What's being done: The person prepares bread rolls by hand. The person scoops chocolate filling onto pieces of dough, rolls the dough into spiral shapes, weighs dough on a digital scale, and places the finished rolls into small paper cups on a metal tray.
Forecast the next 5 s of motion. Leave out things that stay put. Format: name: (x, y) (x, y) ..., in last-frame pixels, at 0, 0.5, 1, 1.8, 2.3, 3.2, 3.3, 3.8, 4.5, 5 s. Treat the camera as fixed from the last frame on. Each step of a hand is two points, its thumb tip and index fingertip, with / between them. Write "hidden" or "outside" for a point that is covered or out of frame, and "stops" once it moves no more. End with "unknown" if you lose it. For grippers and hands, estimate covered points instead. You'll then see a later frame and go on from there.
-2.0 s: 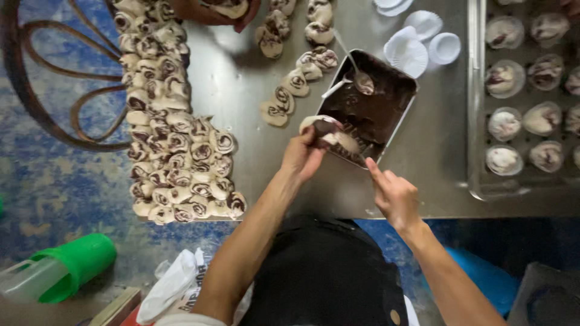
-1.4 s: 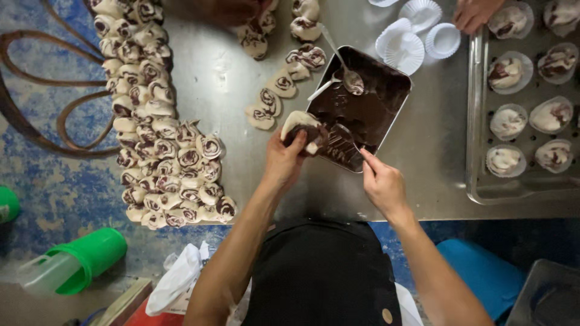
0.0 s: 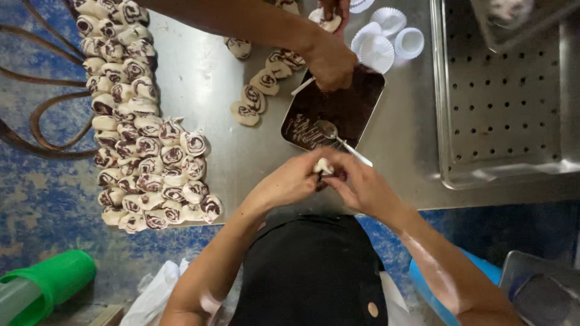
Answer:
chocolate-filled dough roll: (324, 169) (332, 153) (330, 160) (335, 161) (335, 173) (298, 195) (294, 193) (284, 184) (350, 192) (380, 186)
stack of white paper cups: (373, 52) (373, 52) (373, 52) (373, 52) (373, 52) (373, 52) (375, 50) (409, 59) (385, 178) (385, 178)
left hand: (323, 178)/(336, 159) (316, 159)/(327, 138) (317, 171)/(317, 121) (329, 159)/(341, 158) (327, 146)/(359, 162) (292, 170)/(303, 190) (290, 170)/(296, 189) (272, 165)/(288, 187) (351, 177)/(346, 154) (353, 175)/(354, 165)
right hand: (328, 181)/(330, 161) (336, 162)/(338, 153) (330, 171)/(336, 156) (347, 173)/(346, 162) (350, 183)/(357, 162) (393, 75)/(389, 69) (390, 56)/(393, 46) (434, 59)/(433, 60) (361, 201)/(363, 176) (374, 194)/(382, 181)

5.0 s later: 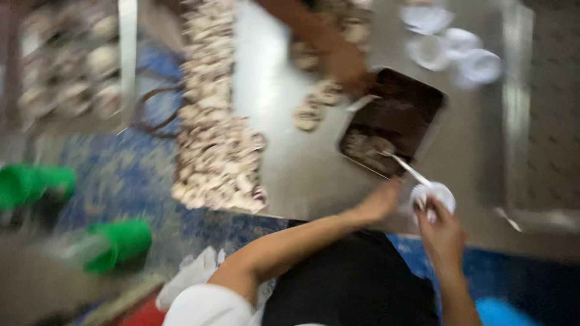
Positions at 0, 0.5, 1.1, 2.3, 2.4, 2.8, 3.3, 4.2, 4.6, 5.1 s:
chocolate-filled dough roll: (427, 206) (497, 180) (465, 164) stops
white paper cup: hidden (481, 179) (474, 166) stops
swirled dough disc: hidden hidden hidden (306, 168) (313, 167) (334, 184) (317, 159) (317, 170) (316, 170) (324, 193)
left hand: (398, 190)/(401, 182) (358, 184)/(370, 200) (283, 206)/(302, 207) (298, 114)/(336, 104) (291, 120)/(330, 109) (329, 194)/(327, 194) (304, 152)/(314, 153) (285, 167)/(288, 167) (284, 168)/(284, 166) (291, 175)/(291, 168)
right hand: (419, 213)/(430, 201) (472, 184)/(484, 174) (265, 133)/(262, 123) (308, 143)/(309, 95) (321, 151)/(317, 120) (376, 158)/(373, 152) (398, 168)/(408, 165) (324, 199)/(325, 182) (325, 180)/(326, 162) (323, 193)/(327, 184)

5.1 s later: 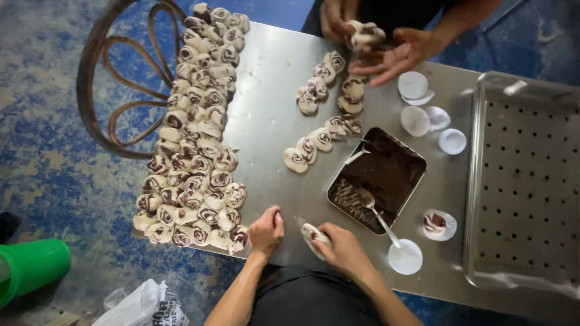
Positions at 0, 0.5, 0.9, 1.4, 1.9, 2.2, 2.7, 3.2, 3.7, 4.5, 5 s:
swirled dough disc: (315, 240) (308, 229) (302, 226) (345, 257) outside outside outside outside outside outside outside
left hand: (278, 215)/(278, 208) (278, 212)/(278, 206) (274, 214)/(276, 212) (325, 232)/(346, 240) outside outside outside outside outside outside outside
right hand: (315, 241)/(319, 231) (325, 261)/(328, 244) (308, 232)/(318, 233) (356, 287)/(367, 266) outside outside outside outside outside outside outside

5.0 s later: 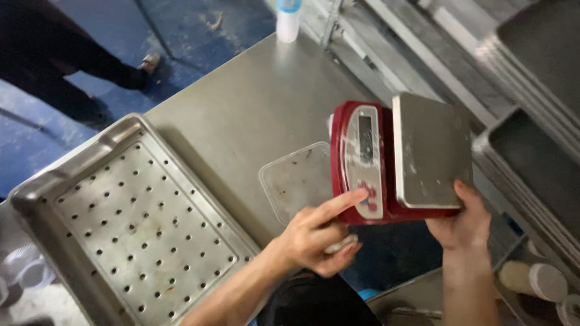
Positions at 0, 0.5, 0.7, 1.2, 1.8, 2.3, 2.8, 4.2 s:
swirled dough disc: (341, 244) (300, 250) (293, 222) (274, 233) (277, 218) (288, 218) (292, 219) (329, 189)
red digital scale: (401, 161) (360, 221) (349, 234) (311, 194) stops
clear plastic lid: (299, 184) (299, 184) (295, 158) (290, 133) stops
left hand: (349, 240)/(330, 243) (297, 225)/(307, 232) (286, 201)/(291, 208) (275, 208)/(279, 212) (276, 194)/(284, 196) (289, 197)/(290, 202) (296, 201)/(293, 197) (277, 193)/(278, 196)
right hand: (457, 181)/(441, 163) (396, 235)/(393, 218) (381, 243)/(382, 227) (332, 186)/(334, 172) (348, 187)/(351, 182) (341, 183)/(347, 177) (341, 184)/(347, 179) (324, 249)/(329, 227)

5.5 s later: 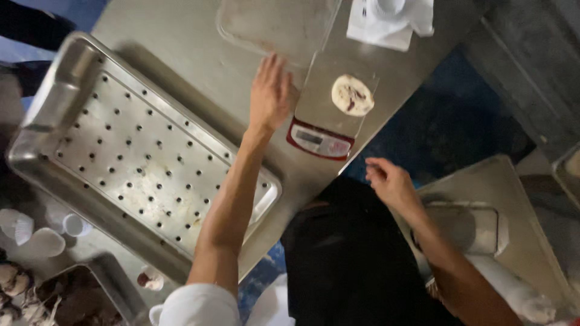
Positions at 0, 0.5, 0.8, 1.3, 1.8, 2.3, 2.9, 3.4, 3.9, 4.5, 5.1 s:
small scrap of dough: hidden hidden hidden hidden hidden hidden hidden (357, 110) (404, 82) (401, 93) (380, 96)
left hand: (287, 76)/(282, 60) (276, 35)/(262, 13) (253, 61)/(241, 46) (250, 121)/(243, 105) (260, 128)/(254, 114) (281, 125)/(280, 116) (342, 146)/(348, 130) (356, 126)/(363, 108) (359, 139)/(363, 131) (296, 89)/(305, 78) (333, 101)/(331, 87)
right hand: (365, 171)/(364, 160) (332, 171)/(327, 142) (369, 168)/(370, 163) (387, 149)/(386, 144) (392, 141)/(386, 138) (387, 119)/(385, 109) (364, 107)/(374, 102) (357, 120)/(351, 108) (432, 98)/(417, 74) (424, 104)/(412, 86) (374, 101)/(373, 105)

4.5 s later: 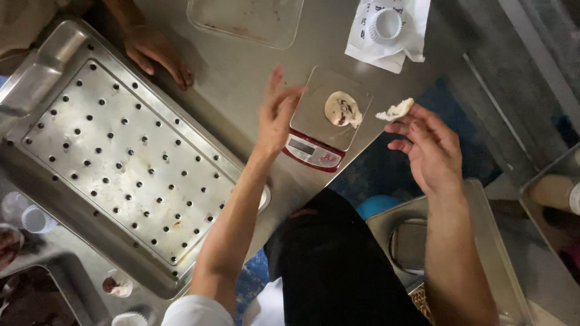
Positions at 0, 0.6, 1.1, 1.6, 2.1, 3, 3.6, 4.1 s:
swirled dough disc: (343, 110) (343, 109) (350, 115) (306, 227) outside outside outside outside
small scrap of dough: (395, 110) (371, 113) hidden hidden hidden hidden hidden hidden
left hand: (293, 98)/(303, 88) (328, 113)/(326, 99) (296, 99)/(311, 96) (255, 231)/(296, 183) outside outside outside outside
right hand: (415, 123)/(405, 105) (366, 117)/(364, 120) (364, 121)/(366, 110) (315, 209)/(320, 193) outside outside outside outside

